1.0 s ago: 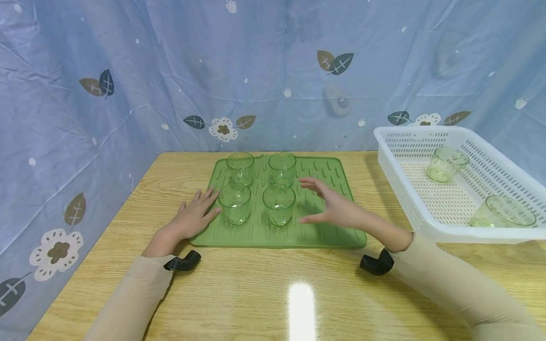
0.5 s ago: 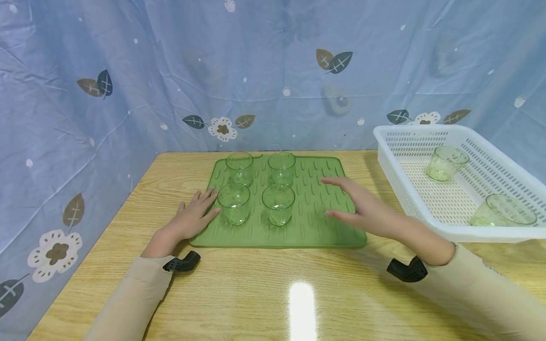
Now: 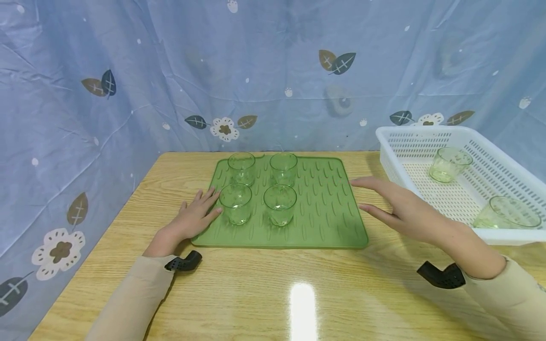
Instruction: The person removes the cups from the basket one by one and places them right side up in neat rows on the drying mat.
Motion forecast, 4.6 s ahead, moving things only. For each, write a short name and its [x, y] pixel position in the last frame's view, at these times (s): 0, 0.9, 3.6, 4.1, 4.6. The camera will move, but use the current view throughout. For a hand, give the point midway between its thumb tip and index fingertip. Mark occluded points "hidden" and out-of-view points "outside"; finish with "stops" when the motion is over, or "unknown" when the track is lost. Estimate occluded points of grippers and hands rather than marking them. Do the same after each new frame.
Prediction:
clear green glass cup: [506, 215] [506, 215] hidden hidden [478, 200]
right hand: [358, 195] [437, 181] unknown

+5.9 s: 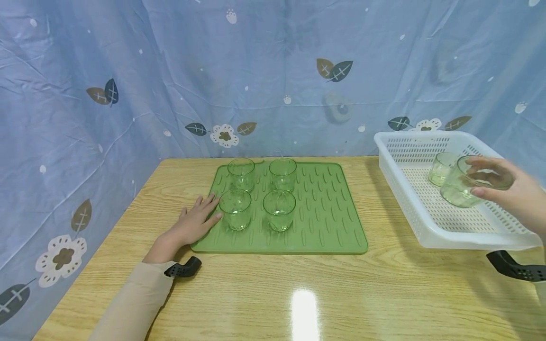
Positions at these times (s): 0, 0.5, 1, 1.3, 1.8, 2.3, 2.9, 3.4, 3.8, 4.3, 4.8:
clear green glass cup: [471, 183] [452, 184] [430, 177] [412, 174] [381, 178] [347, 176] [326, 176] stops
right hand: [469, 174] [449, 178] [429, 167] [410, 166] [377, 169] [345, 169] [324, 168] stops

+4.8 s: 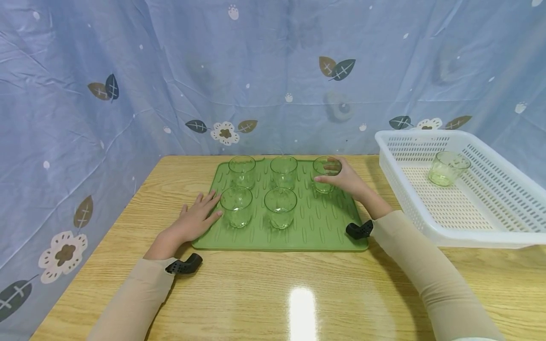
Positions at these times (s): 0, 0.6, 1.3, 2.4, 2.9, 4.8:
right hand: [324, 166] [330, 167] [356, 148] [395, 141] [438, 114] unknown

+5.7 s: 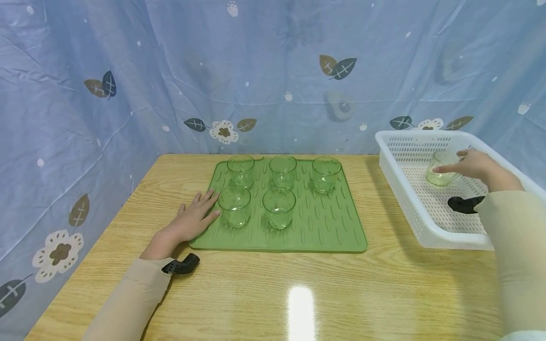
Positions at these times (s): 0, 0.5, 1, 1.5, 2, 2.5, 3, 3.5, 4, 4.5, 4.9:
clear green glass cup: [446, 161] [445, 158] [448, 153] [449, 148] [448, 145] [434, 145] [405, 152] [376, 164] [354, 179] [340, 192] [333, 198]

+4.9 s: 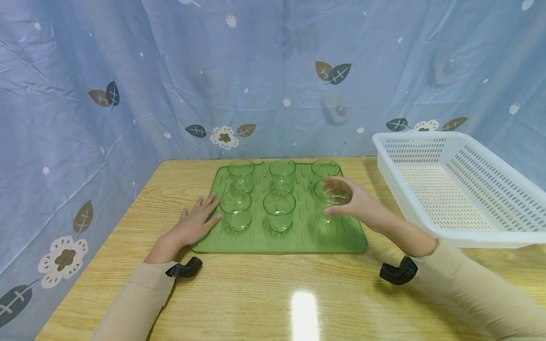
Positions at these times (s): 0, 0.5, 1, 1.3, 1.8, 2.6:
clear green glass cup: [332, 200] [330, 208] [329, 211] [329, 212] [329, 212] hidden
right hand: [325, 196] [325, 205] stops

